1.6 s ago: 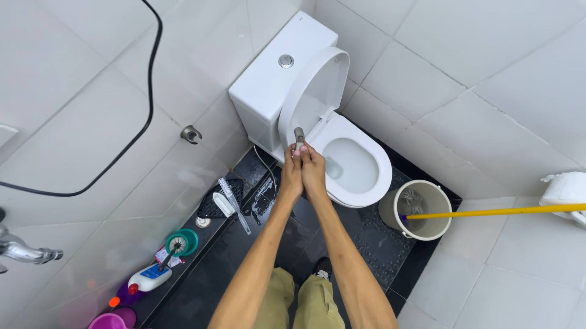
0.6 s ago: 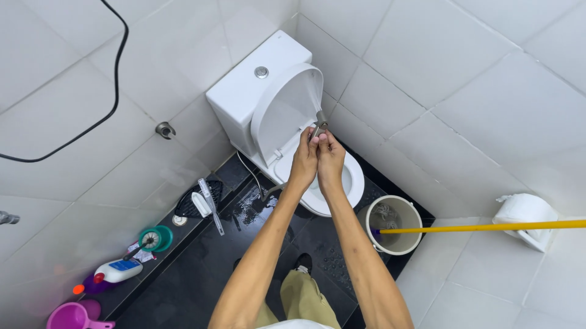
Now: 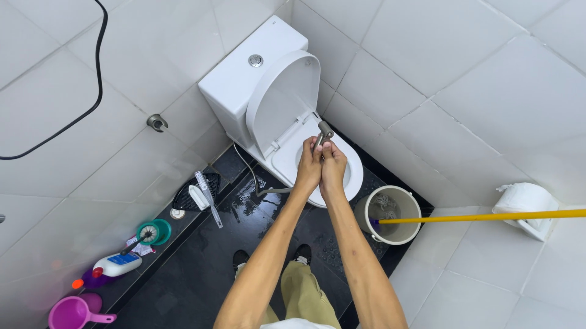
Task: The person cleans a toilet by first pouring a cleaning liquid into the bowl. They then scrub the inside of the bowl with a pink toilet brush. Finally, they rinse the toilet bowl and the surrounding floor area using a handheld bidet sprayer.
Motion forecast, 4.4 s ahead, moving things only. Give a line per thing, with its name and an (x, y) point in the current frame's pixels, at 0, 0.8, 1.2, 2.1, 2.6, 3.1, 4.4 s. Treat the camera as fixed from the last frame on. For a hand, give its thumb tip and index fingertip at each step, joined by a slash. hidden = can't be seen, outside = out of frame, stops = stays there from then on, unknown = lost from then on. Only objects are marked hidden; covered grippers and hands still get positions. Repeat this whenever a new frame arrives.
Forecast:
metal handheld bidet sprayer: (323, 136) (327, 156) (312, 154) (306, 145) (305, 154) (304, 157) (308, 161)
left hand: (318, 146)/(316, 139) (322, 166)/(321, 160) (312, 160)/(318, 163) (313, 162)/(313, 162) (313, 171)/(301, 164) (300, 164)/(306, 168) (309, 168)/(309, 166)
right hand: (326, 141)/(314, 140) (323, 156)/(329, 153) (320, 155)/(318, 155) (300, 151)/(302, 157) (305, 153)/(304, 161) (305, 153)/(303, 163) (307, 164)/(303, 164)

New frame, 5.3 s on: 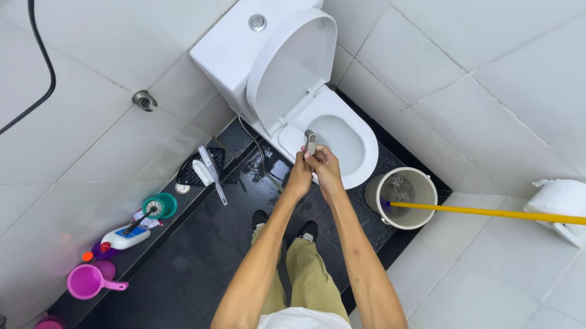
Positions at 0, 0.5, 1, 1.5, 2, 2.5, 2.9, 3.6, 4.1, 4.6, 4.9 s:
metal handheld bidet sprayer: (310, 146) (311, 147) (313, 149) (321, 143) (320, 138) (333, 143) (339, 151) (330, 151) (328, 152) (333, 154) (333, 156)
left hand: (309, 156)/(309, 156) (309, 155)/(309, 161) (311, 158)/(313, 159) (316, 153)/(317, 152) (317, 143)/(322, 147) (326, 146)/(332, 153) (331, 157)/(336, 165) (324, 157)/(327, 167) (323, 156)/(326, 165) (326, 161)/(329, 168) (325, 162)/(330, 174)
right hand: (311, 149)/(305, 151) (310, 150)/(314, 143) (313, 155)/(317, 150) (318, 147)/(320, 154) (326, 139)/(311, 137) (334, 145)/(323, 142) (345, 155)/(337, 150) (332, 156)/(321, 154) (337, 152)/(323, 157) (328, 161)/(335, 156) (329, 163)/(331, 154)

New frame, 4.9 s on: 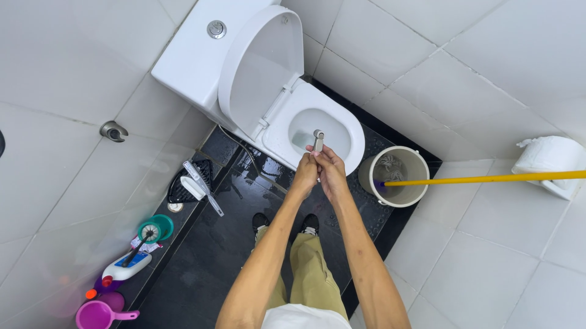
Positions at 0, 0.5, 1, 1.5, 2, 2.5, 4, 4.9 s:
metal handheld bidet sprayer: (319, 143) (306, 140) (265, 137) (297, 150) (307, 153) (316, 144) (220, 165) (188, 163)
left hand: (312, 151)/(320, 162) (301, 148)/(313, 155) (262, 146)/(273, 146) (292, 159)/(296, 157) (301, 162)/(306, 168) (313, 151)/(318, 152) (229, 173)/(229, 165) (196, 168)/(198, 161)
right hand: (316, 152)/(317, 143) (308, 146)/(305, 137) (268, 146)/(261, 142) (298, 160)/(284, 154) (314, 163)/(296, 159) (318, 147)/(309, 152) (222, 174)/(215, 170) (184, 171)/(180, 170)

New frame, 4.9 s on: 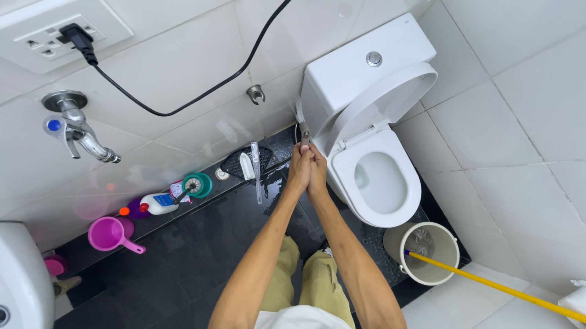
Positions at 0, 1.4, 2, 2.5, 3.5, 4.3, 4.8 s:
metal handheld bidet sprayer: (305, 142) (322, 175) (320, 189) (313, 200) (306, 244) (296, 249) (300, 248)
left hand: (309, 149)/(307, 144) (323, 181)/(318, 178) (317, 192)/(317, 189) (315, 208)/(312, 202) (307, 252)/(305, 246) (299, 250)/(308, 252) (300, 256)/(303, 250)
right hand: (304, 147)/(297, 144) (321, 177)/(312, 179) (319, 194)/(311, 194) (311, 209)/(305, 212) (303, 253)/(297, 250) (302, 259)/(304, 248) (298, 260)/(298, 252)

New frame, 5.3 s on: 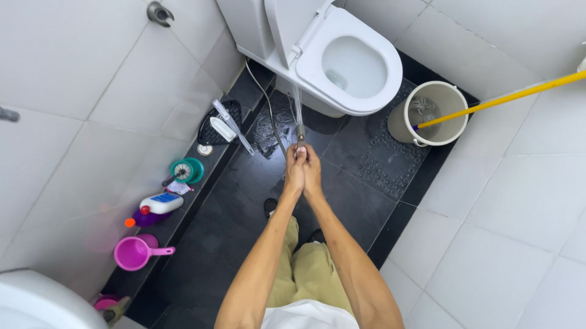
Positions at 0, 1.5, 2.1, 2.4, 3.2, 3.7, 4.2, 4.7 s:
metal handheld bidet sprayer: (301, 143) (267, 135) (320, 144) (334, 151) (336, 81) (328, 12) (282, 20) (237, 43)
left hand: (302, 147)/(302, 142) (268, 139)/(272, 133) (318, 149)/(322, 145) (331, 155)/(332, 153) (337, 87)/(333, 90) (328, 21)/(326, 33) (283, 27)/(289, 33) (235, 56)/(241, 55)
right hand: (299, 150)/(294, 147) (269, 140)/(269, 134) (317, 151)/(317, 145) (330, 157)/(328, 153) (334, 89)/(328, 87) (328, 22)/(320, 25) (284, 22)/(281, 23) (229, 48)/(226, 45)

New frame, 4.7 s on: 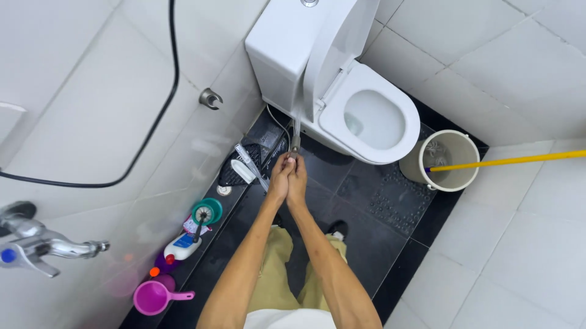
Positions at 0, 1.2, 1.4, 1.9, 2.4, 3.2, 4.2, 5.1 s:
metal handheld bidet sprayer: (294, 151) (347, 149) (359, 140) (363, 128) (364, 128) (423, 87) (391, 141) (419, 176)
left hand: (291, 160)/(294, 154) (347, 157)/(345, 152) (362, 148)/(353, 144) (371, 136)/(357, 131) (368, 135)/(357, 131) (423, 96)/(412, 90) (389, 147)/(383, 146) (416, 178)/(410, 180)
right hand: (290, 160)/(287, 155) (346, 159)/(341, 156) (359, 151)/(352, 149) (367, 138)/(360, 137) (364, 138)/(357, 136) (420, 99)/(411, 97) (393, 149)/(386, 150) (419, 181)/(411, 181)

